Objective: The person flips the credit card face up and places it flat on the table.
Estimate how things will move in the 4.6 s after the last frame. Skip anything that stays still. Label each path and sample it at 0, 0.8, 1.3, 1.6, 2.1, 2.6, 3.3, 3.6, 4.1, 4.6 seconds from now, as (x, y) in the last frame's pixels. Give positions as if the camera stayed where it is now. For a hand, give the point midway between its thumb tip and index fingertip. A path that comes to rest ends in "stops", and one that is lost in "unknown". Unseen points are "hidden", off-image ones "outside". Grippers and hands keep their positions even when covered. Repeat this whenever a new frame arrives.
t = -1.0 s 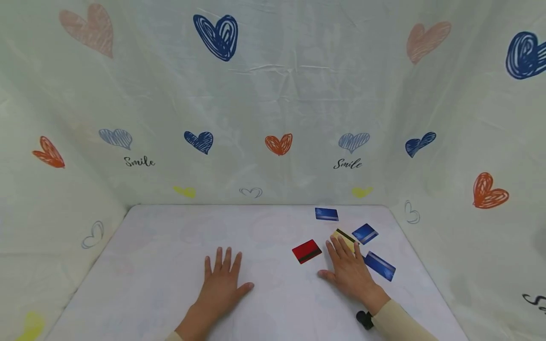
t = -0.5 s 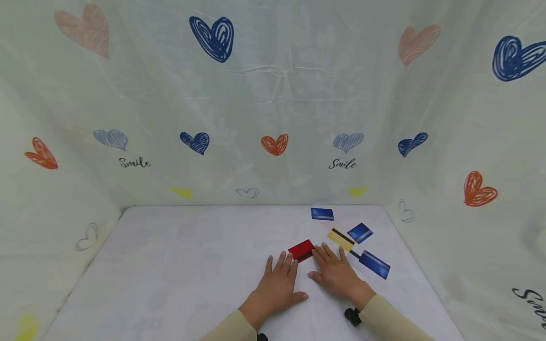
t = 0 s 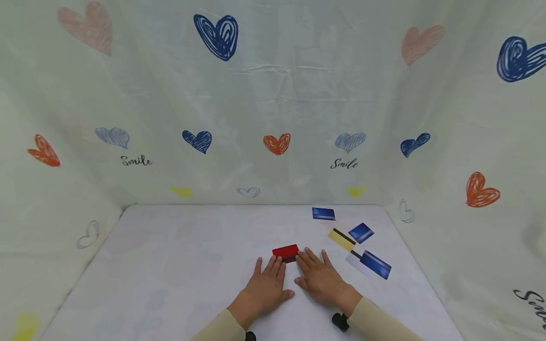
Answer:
red credit card: (286, 254) (252, 260) (252, 260) (252, 260) (252, 260) (253, 260) (252, 260) (253, 257) (253, 252) (257, 252)
left hand: (287, 282) (247, 287) (237, 266) (239, 266) (239, 266) (240, 266) (238, 267) (239, 263) (244, 255) (250, 255)
right hand: (293, 274) (258, 283) (262, 265) (258, 264) (257, 265) (258, 264) (258, 264) (260, 261) stops

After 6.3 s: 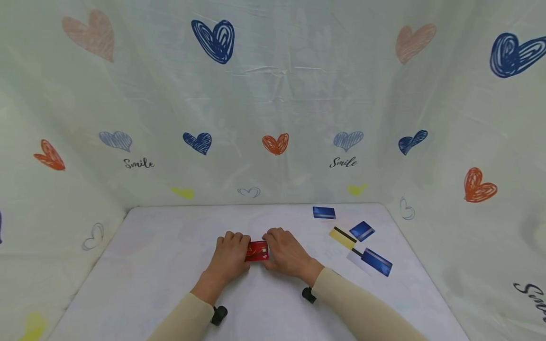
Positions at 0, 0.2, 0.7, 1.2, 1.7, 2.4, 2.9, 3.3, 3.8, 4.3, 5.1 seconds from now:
red credit card: (257, 251) (256, 250) (256, 248) (255, 247) (255, 248) (255, 249) (255, 249) (255, 250) (254, 250) (251, 249) (226, 242)
left hand: (245, 255) (244, 254) (241, 252) (241, 252) (241, 252) (241, 254) (241, 254) (241, 254) (248, 267) (251, 271) (225, 266)
right hand: (260, 252) (260, 252) (260, 250) (261, 250) (262, 250) (261, 251) (261, 252) (261, 251) (264, 258) (257, 267) (231, 258)

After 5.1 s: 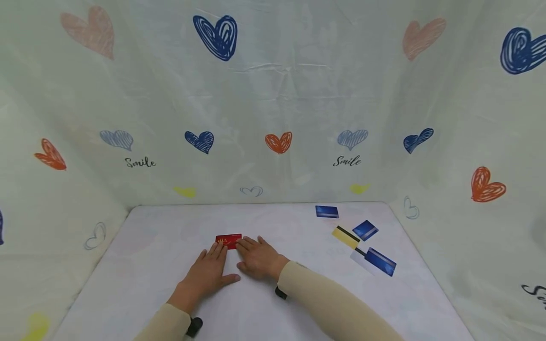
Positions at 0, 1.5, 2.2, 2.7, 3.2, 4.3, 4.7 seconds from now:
right hand: (233, 258) (230, 259) (230, 259) (241, 258) (292, 244) (325, 228) (325, 229)

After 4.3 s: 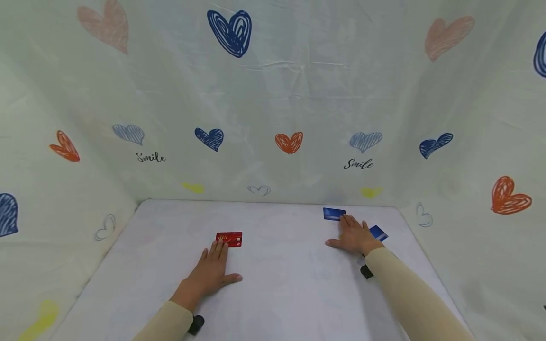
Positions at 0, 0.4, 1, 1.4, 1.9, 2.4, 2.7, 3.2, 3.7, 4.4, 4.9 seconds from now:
blue credit card: (334, 214) (334, 215) (322, 222) (308, 233) (287, 254) (276, 268) (274, 270) (273, 270) (274, 270) (275, 268) (276, 266)
right hand: (333, 231) (333, 233) (322, 238) (309, 249) (287, 275) (278, 293) (281, 278) (280, 273) stops

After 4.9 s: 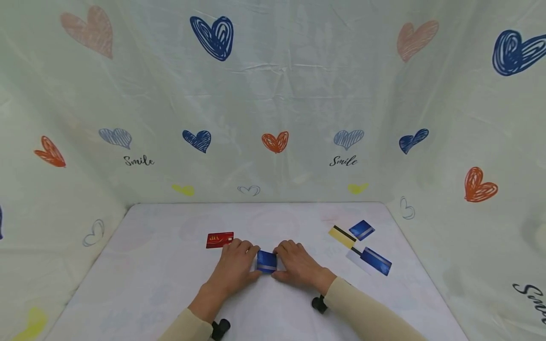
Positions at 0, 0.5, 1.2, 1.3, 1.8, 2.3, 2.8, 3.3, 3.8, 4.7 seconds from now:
blue credit card: (266, 262) (265, 261) (262, 259) (261, 259) (263, 260) (262, 259) (259, 261) (259, 260) (260, 261) (234, 260)
left hand: (256, 265) (262, 265) (257, 265) (255, 264) (252, 264) (247, 264) (245, 267) (245, 266) (247, 270) (235, 283)
right hand: (271, 267) (264, 267) (264, 265) (266, 264) (267, 263) (268, 261) (266, 263) (266, 263) (268, 266) (242, 277)

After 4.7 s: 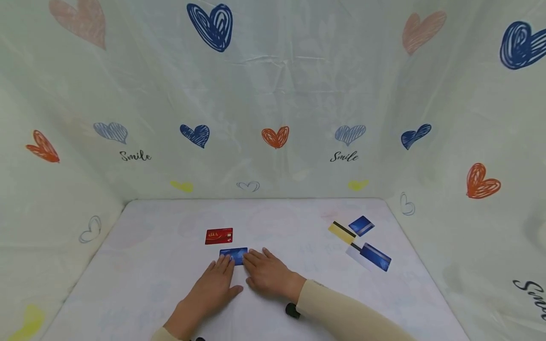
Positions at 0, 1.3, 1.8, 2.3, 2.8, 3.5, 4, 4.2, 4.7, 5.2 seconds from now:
blue credit card: (234, 257) (217, 256) stops
gold credit card with black stripe: (342, 232) (342, 232) (342, 232) (342, 232) (340, 230) (310, 235) (277, 253) (273, 260) (271, 264) (270, 264)
left hand: (234, 279) (216, 281) (217, 281) (217, 281) (217, 281) (230, 280) (260, 281) (266, 283) (263, 278) (260, 269)

